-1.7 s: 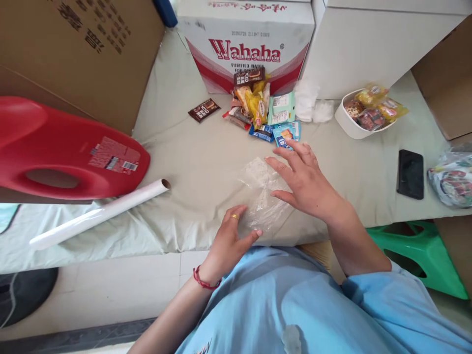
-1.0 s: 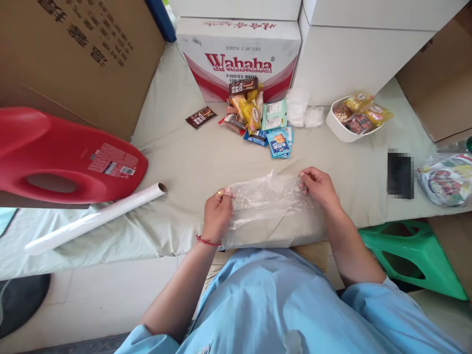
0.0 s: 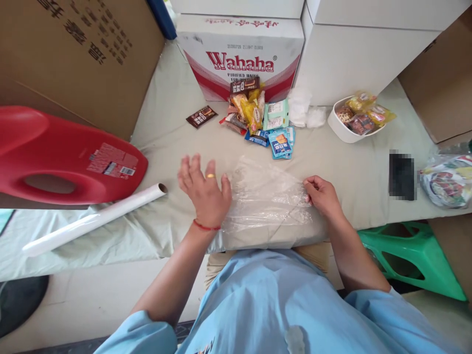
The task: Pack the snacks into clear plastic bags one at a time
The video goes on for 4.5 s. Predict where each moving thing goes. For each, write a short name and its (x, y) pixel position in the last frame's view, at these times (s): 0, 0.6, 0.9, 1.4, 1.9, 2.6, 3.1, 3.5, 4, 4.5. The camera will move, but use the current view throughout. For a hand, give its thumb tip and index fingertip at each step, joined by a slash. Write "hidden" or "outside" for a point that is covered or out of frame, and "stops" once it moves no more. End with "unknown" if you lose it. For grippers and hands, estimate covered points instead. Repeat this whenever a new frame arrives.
clear plastic wrap sheet: (269, 202) (269, 202) (271, 199) (266, 198) (268, 197) (251, 205) (254, 204) (256, 203) (248, 212) (245, 218)
yellow snack packet: (253, 117) (253, 117) (253, 117) (253, 117) (253, 117) (253, 117) (258, 111) (261, 96) (246, 190) (247, 200)
left hand: (229, 178)/(223, 163) (248, 190)/(246, 173) unknown
right hand: (303, 182)/(303, 186) (293, 188)/(296, 171) (328, 154)/(326, 156) (317, 211)/(318, 205) (326, 216)/(320, 210) (260, 129)/(263, 121) (264, 121)/(263, 112) (270, 113)/(267, 103) (254, 188)/(256, 178) (259, 204)/(245, 192)

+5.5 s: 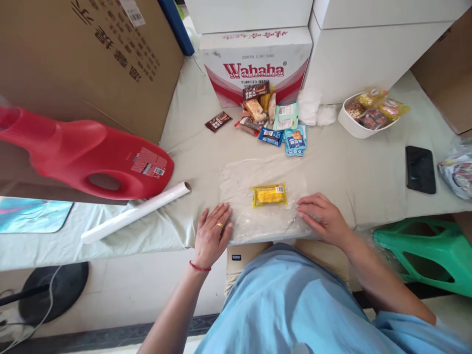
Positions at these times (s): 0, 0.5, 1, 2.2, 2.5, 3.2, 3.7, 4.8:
clear plastic wrap sheet: (264, 207) (259, 209) (263, 207) (265, 187) (269, 187) (263, 193) (249, 196) (274, 196)
yellow snack packet: (269, 195) (261, 190) (262, 193) (265, 191) (266, 192) (264, 195) (257, 194) (266, 195)
left hand: (228, 224)/(233, 209) (233, 226)/(235, 209) (232, 242)/(236, 221) (272, 212)/(280, 204) (255, 194)/(257, 188) (253, 197)/(255, 190) (225, 184)/(221, 181) (273, 210)/(268, 190)
right hand: (299, 216)/(290, 211) (269, 196)/(260, 182) (301, 234)/(292, 216) (294, 183)/(292, 178) (299, 178)/(298, 172) (261, 188)/(258, 189) (262, 203)/(253, 202) (296, 194)/(295, 194)

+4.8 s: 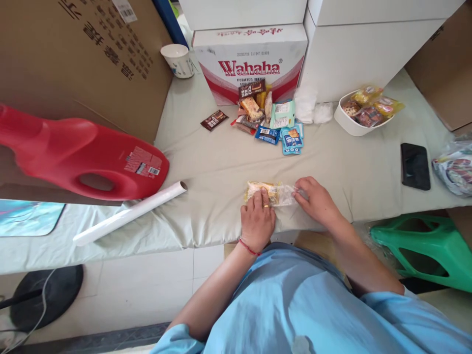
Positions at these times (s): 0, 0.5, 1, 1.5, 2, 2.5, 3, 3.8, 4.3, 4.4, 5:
clear plastic wrap sheet: (271, 195) (247, 190) (296, 163) (342, 129) (377, 101) (385, 100) stops
yellow snack packet: (263, 194) (253, 190) (296, 164) (341, 129) (377, 101) (385, 100) stops
white paper cup: (178, 61) (178, 61) (178, 61) (178, 61) (178, 61) (178, 61) (178, 61) (178, 61) (215, 72) (216, 79) (295, 169)
clear plastic wrap sheet: (323, 113) (323, 113) (323, 113) (323, 113) (323, 113) (323, 113) (321, 113) (343, 178) (344, 181) (343, 181) (338, 154)
crumpled clear plastic wad: hidden hidden hidden hidden hidden hidden hidden (183, 65) (200, 75) (204, 77) (291, 174)
left hand: (271, 209)/(266, 189) (269, 228)/(274, 218) (236, 212)/(239, 208) (235, 215)/(241, 209) (235, 216)/(241, 209) (235, 216)/(241, 210) (236, 216)/(241, 210) (188, 96)/(180, 93) (216, 101)/(212, 108) (213, 111)/(210, 117) (277, 200)/(290, 196)
right hand: (293, 193)/(293, 193) (242, 198)/(247, 185) (308, 160)/(306, 154) unknown

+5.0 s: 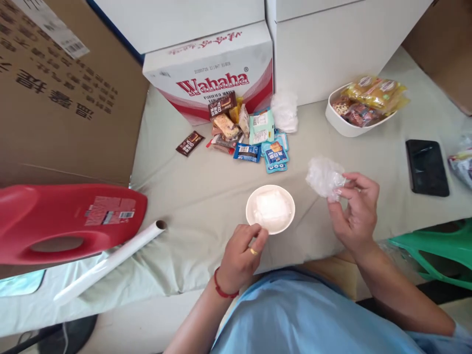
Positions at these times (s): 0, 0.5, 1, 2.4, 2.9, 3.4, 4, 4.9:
white paper cup: (270, 209) (266, 205) (265, 210) hidden (415, 52) stops
clear plastic wrap sheet: (326, 178) (318, 166) (309, 151) (313, 113) (319, 115) (315, 122) (283, 259) (269, 253)
crumpled clear plastic wad: (271, 208) (286, 184) (302, 158) (310, 122) stops
left hand: (259, 240)/(272, 236) (268, 245)/(282, 239) (256, 240)/(260, 233) (233, 248)/(234, 236) (224, 242)/(227, 237) (223, 244)/(226, 240) (271, 245)/(257, 214) (225, 248)/(223, 245)
right hand: (332, 202)/(331, 197) (267, 218)/(262, 210) (308, 162)/(311, 132) unknown

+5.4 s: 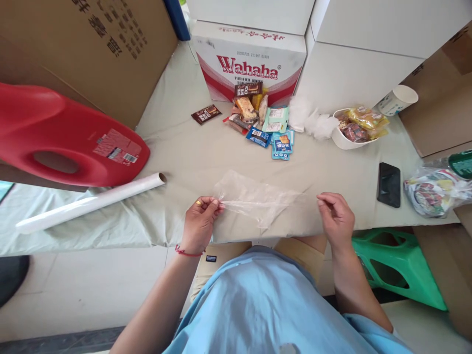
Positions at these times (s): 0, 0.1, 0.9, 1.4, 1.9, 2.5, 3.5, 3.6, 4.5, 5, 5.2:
clear plastic wrap sheet: (258, 200) (257, 200) (257, 204) (259, 208) (271, 199) (265, 198) (269, 206) (269, 205) (268, 206) (267, 202) (268, 202)
pale orange snack packet: (246, 109) (246, 109) (246, 109) (246, 109) (246, 109) (243, 108) (264, 188) (268, 185) (267, 187) stops
left hand: (220, 199)/(213, 202) (216, 195)/(210, 197) (229, 202)/(223, 199) (221, 200)/(224, 198) (240, 199)/(240, 181) (242, 199)/(240, 181) (241, 199)/(240, 181) (241, 199)/(241, 182) (241, 199)/(241, 181) (236, 209)/(252, 199) (232, 218)/(250, 204)
right hand: (318, 202)/(315, 197) (293, 210)/(293, 198) (293, 198)/(291, 204) (302, 207)/(295, 200) (308, 172)/(307, 167) (240, 116)/(247, 104) (272, 193)/(263, 185) (274, 187)/(266, 183) (269, 195)/(262, 179) (292, 225)/(286, 207) (299, 227)/(291, 221)

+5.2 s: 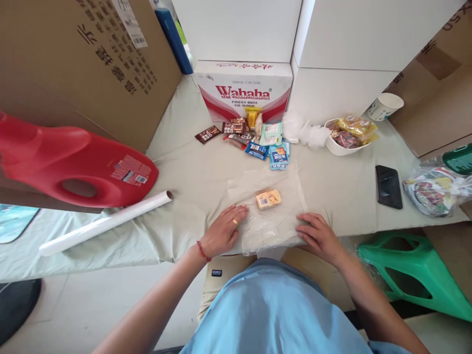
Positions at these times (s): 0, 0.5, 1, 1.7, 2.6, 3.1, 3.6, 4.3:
clear plastic wrap sheet: (268, 210) (269, 206) (268, 203) (267, 193) (256, 194) (256, 197) (276, 193) (272, 194)
pale orange snack packet: (268, 200) (268, 200) (268, 200) (268, 200) (260, 195) (265, 195) (269, 190) (268, 192)
left hand: (236, 230)/(252, 214) (247, 220)/(247, 217) (250, 219)/(252, 219) (232, 198)/(230, 193) (249, 205)/(260, 198) (246, 197)/(240, 194) (261, 194)/(265, 192) (267, 209)/(268, 190)
right hand: (302, 234)/(293, 229) (286, 187)/(287, 191) (285, 185)/(289, 187) (283, 164)/(280, 164) (259, 191)/(256, 192) (261, 207)/(252, 207) (265, 210)/(252, 199) (286, 198)/(289, 197)

